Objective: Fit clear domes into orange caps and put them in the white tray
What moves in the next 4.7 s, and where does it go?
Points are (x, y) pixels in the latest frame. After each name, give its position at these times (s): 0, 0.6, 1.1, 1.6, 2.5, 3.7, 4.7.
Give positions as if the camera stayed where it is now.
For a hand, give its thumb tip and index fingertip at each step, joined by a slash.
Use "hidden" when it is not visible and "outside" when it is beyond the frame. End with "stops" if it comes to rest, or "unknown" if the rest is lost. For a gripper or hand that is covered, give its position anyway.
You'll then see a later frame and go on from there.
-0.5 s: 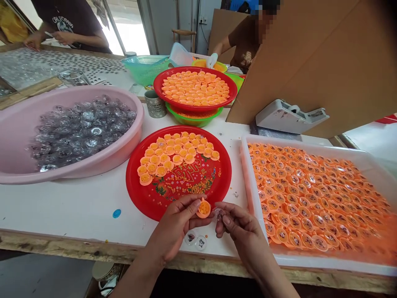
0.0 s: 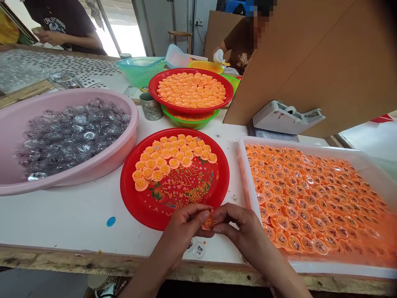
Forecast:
orange plastic cap: (208, 220) (215, 219) (220, 219) (266, 200) hidden hidden hidden
clear printed dome: (210, 221) (215, 223) (220, 225) (268, 204) hidden hidden hidden
orange plastic cap: (213, 157) (213, 157) (213, 157) (213, 157) (209, 178) (188, 206) (205, 209)
clear printed dome: hidden hidden hidden (248, 253) (248, 253) hidden (216, 214)
left hand: (213, 210)/(216, 210) (218, 228)/(219, 212) (220, 225)/(219, 214) (237, 176)/(237, 172) (223, 181)/(214, 176) (190, 212)/(191, 200) (206, 208)/(208, 204)
right hand: (214, 225)/(212, 224) (222, 226)/(222, 229) (225, 228)/(227, 221) (278, 204)/(267, 202) (326, 197)/(331, 202) (228, 236)/(222, 236) (214, 214)/(215, 215)

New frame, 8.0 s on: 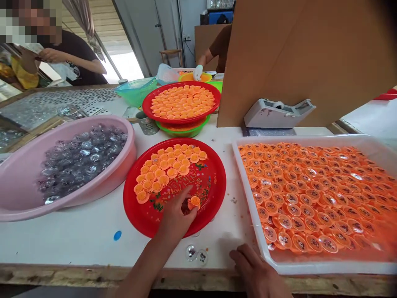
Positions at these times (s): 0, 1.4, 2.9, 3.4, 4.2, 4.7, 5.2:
orange plastic cap: (194, 203) (188, 224) (198, 217) (198, 218) (207, 223) (208, 224) (205, 221)
clear printed dome: hidden (213, 242) (219, 219) (219, 217) (213, 226) stops
left hand: (192, 205)/(193, 188) (195, 229)/(196, 216) (202, 218)/(202, 210) (202, 220)/(203, 211) (206, 226)/(215, 215) (210, 224)/(217, 213) (203, 220)/(212, 213)
right hand: (244, 268)/(226, 268) (213, 246)/(211, 241) (221, 219)/(222, 216) (221, 218)/(220, 213) (212, 225)/(215, 222) (214, 227)/(215, 227) (213, 222)/(217, 221)

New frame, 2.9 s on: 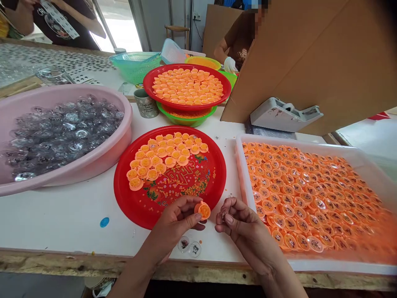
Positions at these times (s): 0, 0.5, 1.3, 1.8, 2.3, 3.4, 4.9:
orange plastic cap: (203, 211) (203, 212) (211, 217) (212, 219) (210, 215) (214, 222) hidden
clear printed dome: (223, 214) (223, 212) (214, 220) (213, 220) (212, 219) (214, 228) hidden
left hand: (205, 212)/(204, 203) (205, 214)/(205, 204) (207, 220)/(217, 209) (210, 218)/(218, 207) (205, 214)/(214, 207) (209, 226)/(216, 212) unknown
right hand: (226, 215)/(226, 211) (225, 214)/(224, 208) (213, 219)/(216, 216) (215, 221)/(216, 221) (215, 216)/(218, 216) (221, 228)/(216, 213) (339, 208)/(340, 214)

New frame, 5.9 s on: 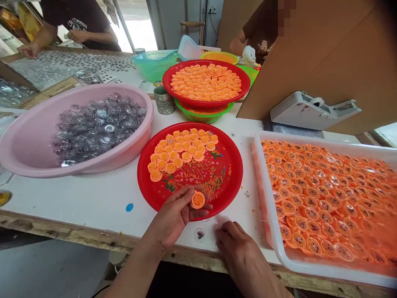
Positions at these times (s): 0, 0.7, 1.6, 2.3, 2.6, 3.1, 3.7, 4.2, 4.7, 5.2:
orange plastic cap: (198, 199) (202, 201) (208, 204) (212, 201) (216, 206) (217, 207) (222, 212) (220, 217) (220, 211) (222, 216)
clear printed dome: hidden hidden (228, 203) (232, 205) (221, 207) (222, 208) (223, 214) (221, 219) (222, 215) (223, 222)
left hand: (195, 189)/(200, 187) (204, 190)/(208, 191) (210, 195)/(212, 197) (218, 203)/(212, 198) (226, 212)/(222, 200) (224, 214)/(224, 203) (220, 209)/(226, 204) (223, 206)/(228, 208) (232, 222)/(231, 204) (225, 220)/(230, 209)
right hand: (226, 245)/(218, 251) (224, 224)/(214, 208) (231, 201)/(229, 195) (233, 203)/(231, 200) (225, 205)/(226, 210) (224, 207)/(224, 204) (226, 207)/(228, 212) (227, 212)/(223, 216) (230, 213)/(228, 213) (232, 222)/(227, 210)

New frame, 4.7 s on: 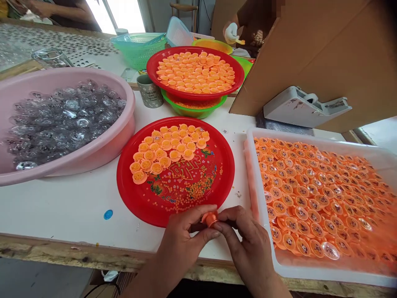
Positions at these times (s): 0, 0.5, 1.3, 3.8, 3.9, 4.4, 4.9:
orange plastic cap: (210, 219) (212, 226) (213, 221) hidden hidden hidden hidden
clear printed dome: (212, 223) (212, 233) (215, 225) hidden hidden hidden hidden
orange plastic cap: (201, 143) (201, 143) (201, 143) (191, 184) (185, 193) (183, 215) (198, 220)
clear printed dome: (188, 241) (188, 241) (188, 241) (188, 241) (188, 241) (199, 235) (212, 228)
left hand: (222, 231)/(222, 210) (214, 231)/(220, 219) (221, 231)/(222, 211) (199, 187)/(193, 174) (196, 198)/(191, 181) (189, 223)/(190, 204) (204, 225)/(208, 211)
right hand: (220, 220)/(218, 221) (223, 231)/(216, 219) (221, 233)/(221, 219) (258, 263)/(244, 255) (223, 261)/(205, 261) (209, 255)/(195, 248) (213, 231)/(212, 229)

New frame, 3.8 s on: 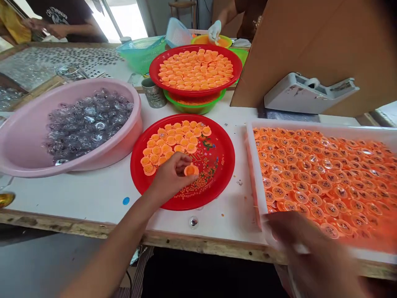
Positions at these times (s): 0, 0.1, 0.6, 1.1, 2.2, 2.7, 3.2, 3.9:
orange plastic cap: (191, 171) (186, 180) (184, 197) (197, 200) (204, 198) (210, 198) (209, 197) (207, 195)
clear printed dome: (194, 222) (194, 222) (201, 216) (210, 209) (209, 202) stops
left hand: (198, 174)/(193, 164) (196, 183)/(192, 170) (190, 203)/(191, 189) (203, 204)/(207, 194) (209, 208)/(213, 194) (214, 207)/(218, 187) (214, 203)/(216, 190) (209, 201)/(211, 190)
right hand: (251, 238)/(239, 230) (221, 236)/(205, 235) (211, 234)/(198, 227) (211, 210)/(210, 209) (211, 200)/(212, 199) (215, 199)/(215, 199) (215, 199)/(217, 200) (215, 203)/(217, 197)

